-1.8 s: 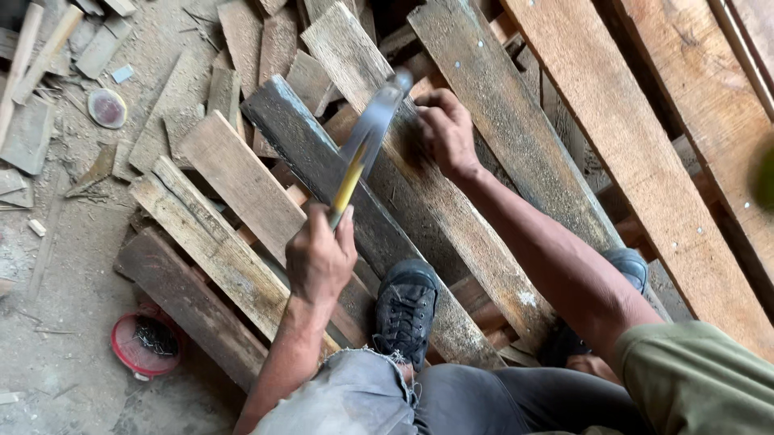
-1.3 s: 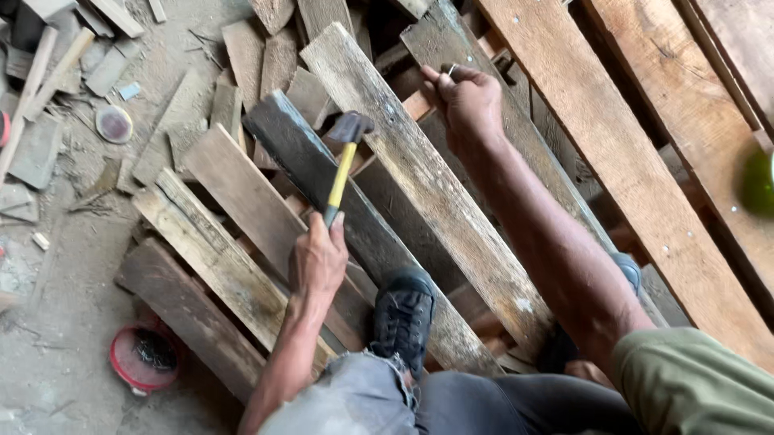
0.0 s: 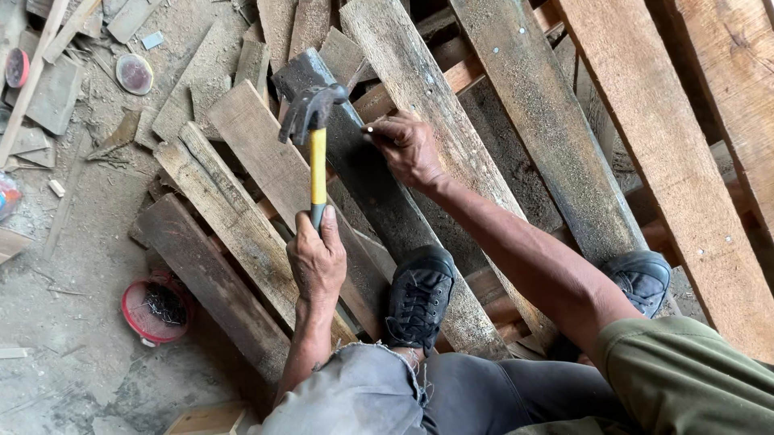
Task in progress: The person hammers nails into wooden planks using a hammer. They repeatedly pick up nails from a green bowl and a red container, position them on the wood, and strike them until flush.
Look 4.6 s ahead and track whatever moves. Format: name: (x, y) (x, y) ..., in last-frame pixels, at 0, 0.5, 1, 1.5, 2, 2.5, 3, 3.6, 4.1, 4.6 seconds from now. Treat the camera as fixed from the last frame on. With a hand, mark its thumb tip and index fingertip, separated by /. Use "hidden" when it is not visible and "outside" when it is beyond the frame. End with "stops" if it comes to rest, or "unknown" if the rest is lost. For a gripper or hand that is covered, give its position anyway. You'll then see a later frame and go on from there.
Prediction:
claw hammer with yellow handle: (318, 163) (343, 187) (333, 179) (314, 199) (339, 199) (321, 189) (327, 227) (276, 266) (263, 204) (267, 200)
single steel nail: (369, 129) (370, 136) (366, 140) stops
left hand: (325, 209)/(322, 222) (334, 236)/(328, 243) (331, 234)/(321, 245) (324, 234)/(313, 237) (335, 240)/(323, 235) (326, 230)/(317, 239) (333, 273)/(325, 283) (236, 319)/(194, 344) (255, 244)/(237, 255) (259, 239)/(250, 248)
right hand: (366, 135)/(364, 134) (362, 138)/(364, 139) (425, 112)/(421, 92) (427, 97)/(426, 94) (426, 92)/(426, 87) (402, 80)/(399, 75) (458, 108)/(458, 91) (591, 72)/(583, 58) (562, 142)/(559, 133) (443, 272)/(448, 257)

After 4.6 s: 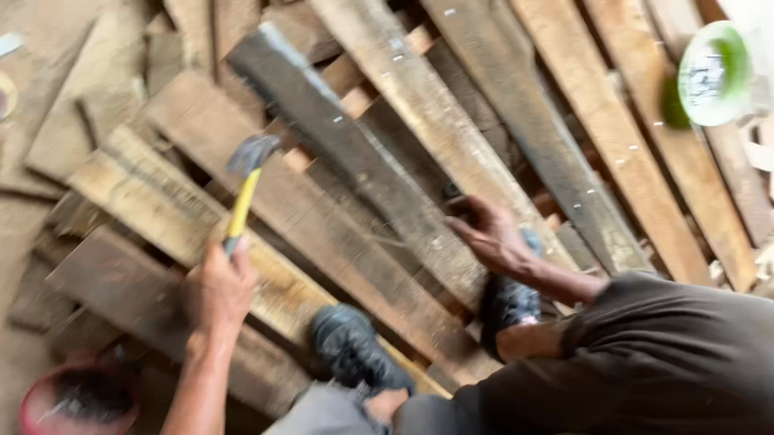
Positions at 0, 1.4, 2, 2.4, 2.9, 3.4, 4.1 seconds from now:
claw hammer with yellow handle: (244, 199) (339, 216) (349, 208) stops
handful of nails: hidden hidden hidden hidden (66, 420) outside (317, 246)
left hand: (244, 248)/(232, 263) (305, 274)/(275, 280) (102, 431)/(106, 428) (123, 386)/(107, 407) (103, 418)/(105, 431) outside (310, 240)/(310, 247)
right hand: (454, 222)/(452, 209) (397, 184)/(373, 164) (410, 195)/(388, 183) (433, 205)/(420, 187) (424, 224)/(412, 203) (369, 228)/(361, 215) (271, 218)/(271, 262)

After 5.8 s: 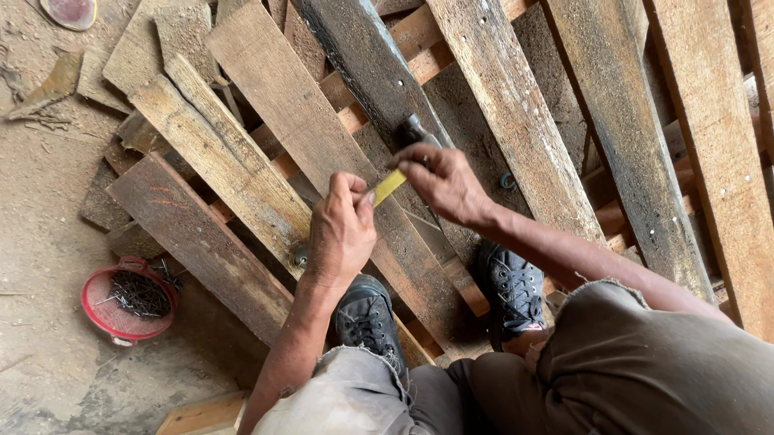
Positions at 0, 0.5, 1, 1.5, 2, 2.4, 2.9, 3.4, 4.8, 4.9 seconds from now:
claw hammer with yellow handle: (385, 188) (385, 188) (377, 188) (302, 158) (340, 169) (344, 170) (377, 203) (360, 181) (304, 204) (309, 190)
handful of nails: (417, 163) (397, 214) (465, 94) hidden hidden hidden hidden hidden hidden hidden
single steel nail: hidden hidden (441, 78) (378, 94) (383, 94) (379, 107) stops
left hand: (363, 196)/(365, 193) (382, 209)/(372, 202) (361, 219)/(347, 213) (320, 219)/(323, 209) (344, 222)/(333, 212) (344, 220)/(331, 205) (360, 242)/(349, 230) (347, 221)/(333, 211) (301, 248)/(297, 246) (300, 246)/(294, 243)
right hand: (402, 166)/(392, 169) (393, 222)/(397, 223) (440, 87)/(433, 82) (381, 101)/(379, 93) (383, 100)/(382, 95) (407, 101)/(405, 102) (455, 133)/(437, 110) (477, 95)/(469, 101) (334, 131)/(328, 128) (335, 132)/(328, 128)

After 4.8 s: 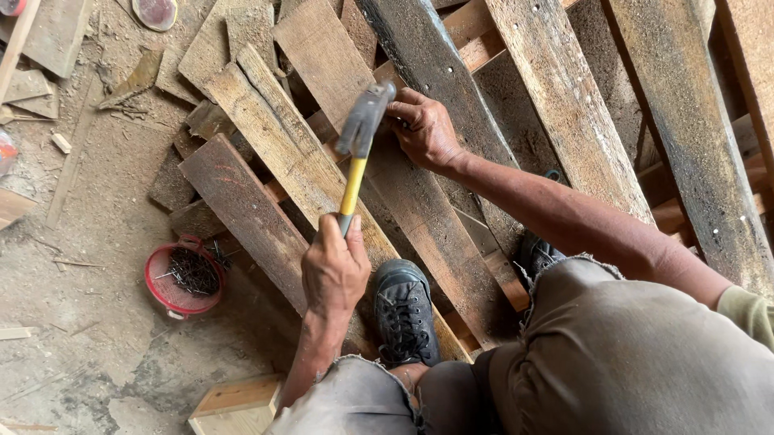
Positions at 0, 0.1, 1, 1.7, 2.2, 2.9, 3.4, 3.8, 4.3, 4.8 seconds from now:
claw hammer with yellow handle: (354, 179) (358, 167) (358, 164) (293, 172) (283, 195) (334, 145) (337, 180) (359, 182) (341, 156) (350, 171)
handful of nails: hidden hidden (466, 120) (503, 114) (519, 95) (509, 97) (502, 98) (501, 122) hidden hidden
single steel nail: (388, 112) (389, 112) hidden (396, 138) (396, 138) (396, 138) hidden hidden hidden hidden
single steel nail: hidden hidden hidden hidden hidden hidden (496, 63) (478, 93) (385, 215) (380, 218)
left hand: (349, 222)/(343, 221) (347, 221)/(341, 219) (345, 215)/(335, 210) (328, 228)/(307, 230) (329, 236)/(310, 215) (338, 213)/(327, 223) (349, 221)/(336, 227) (354, 219)/(347, 225) (374, 217)/(374, 217) (377, 225)/(378, 231)
right hand: (383, 116)/(377, 112) (383, 118)/(377, 113) (464, 94)/(458, 102) (510, 69)/(496, 92) (515, 78)/(497, 82) (509, 74)/(496, 76) (505, 83)/(494, 87) (482, 101)/(479, 105) (391, 214)/(398, 220) (382, 210)/(389, 229)

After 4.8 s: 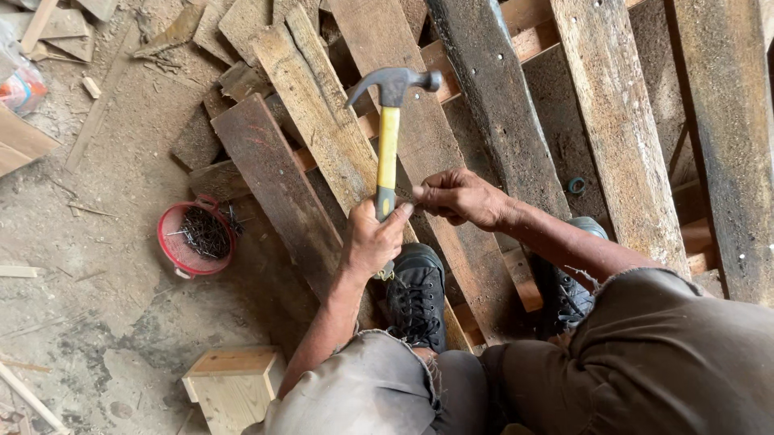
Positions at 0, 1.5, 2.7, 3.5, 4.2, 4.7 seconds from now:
claw hammer with yellow handle: (388, 145) (342, 148) (365, 169) (293, 210) (366, 140) (300, 159)
handful of nails: hidden hidden hidden hidden (586, 63) (484, 103)
single steel nail: (411, 197) (400, 103) hidden hidden hidden hidden
left hand: (408, 203)/(408, 210) (351, 198)/(355, 204) (357, 214)/(347, 211) (347, 223)/(332, 213) (364, 210)/(351, 218) (344, 210)/(335, 217)
right hand: (415, 189)/(419, 209) (400, 108)/(396, 103) (464, 109)/(459, 117) (524, 71)/(522, 88) (599, 56)/(585, 60) (484, 122)/(505, 134)

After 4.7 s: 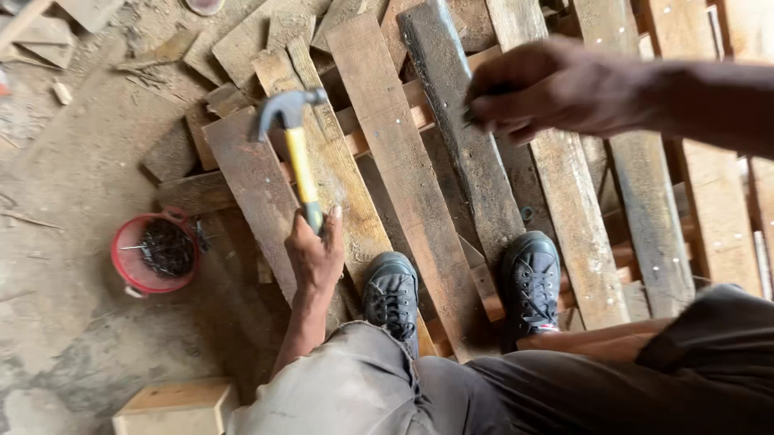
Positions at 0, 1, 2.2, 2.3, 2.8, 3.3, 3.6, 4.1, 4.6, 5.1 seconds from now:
claw hammer with yellow handle: (300, 163) (298, 164) (311, 184) (314, 185) (320, 198) (302, 180) (323, 192) (323, 202) (315, 180) (285, 150)
handful of nails: (476, 111) hidden hidden hidden hidden (384, 119) (398, 118) (406, 109) (404, 110) (362, 159)
single steel nail: hidden (341, 228) (340, 140) (339, 142) (341, 150) hidden hidden hidden hidden hidden
left hand: (337, 212)/(326, 221) (328, 223)/(310, 222) (319, 230)/(308, 242) (319, 231)/(312, 243) (317, 237)/(310, 247) (310, 236)/(299, 245) (316, 238)/(295, 225) (318, 239)/(308, 243) (324, 229)/(308, 245) (346, 200)/(326, 199)
right hand: (476, 125)/(490, 137) (354, 204)/(352, 212) (344, 145)/(338, 138) (345, 145)/(338, 139) (346, 146)/(338, 141) (386, 124)/(386, 117) (388, 96)/(389, 102) (403, 88)/(396, 85) (399, 95)/(390, 95) (366, 132)/(353, 125)

